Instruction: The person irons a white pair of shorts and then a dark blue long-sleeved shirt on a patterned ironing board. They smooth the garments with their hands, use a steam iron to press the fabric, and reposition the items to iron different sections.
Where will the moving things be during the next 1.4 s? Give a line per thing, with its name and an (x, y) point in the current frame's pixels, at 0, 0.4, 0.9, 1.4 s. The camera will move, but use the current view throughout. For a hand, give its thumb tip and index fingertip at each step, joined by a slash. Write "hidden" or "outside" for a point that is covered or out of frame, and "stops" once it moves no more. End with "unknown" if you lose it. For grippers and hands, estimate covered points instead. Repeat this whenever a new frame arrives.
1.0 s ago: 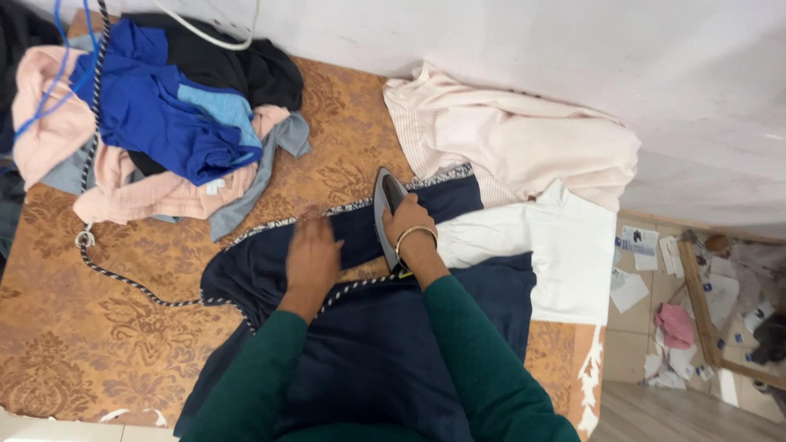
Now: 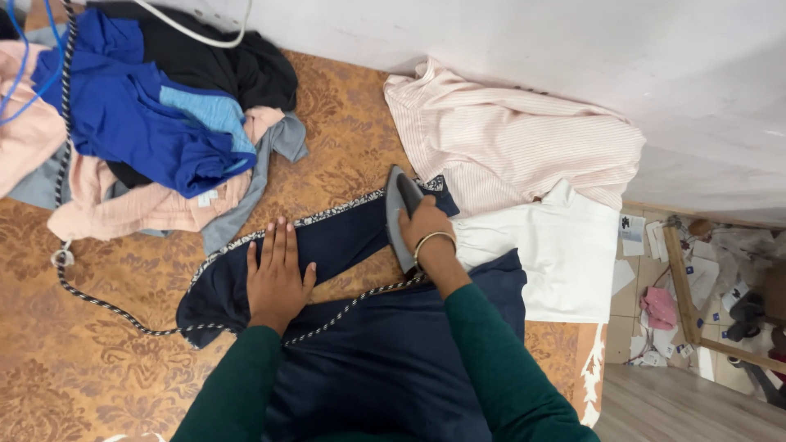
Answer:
grey and black steam iron: (405, 217) (384, 240) (411, 230) (196, 278)
left hand: (312, 262)/(288, 222) (312, 271)/(289, 230) (307, 300)/(290, 263) (190, 416)/(198, 415)
right hand: (401, 211)/(426, 210) (380, 237)/(406, 231) (404, 218)/(425, 223) (212, 309)/(225, 281)

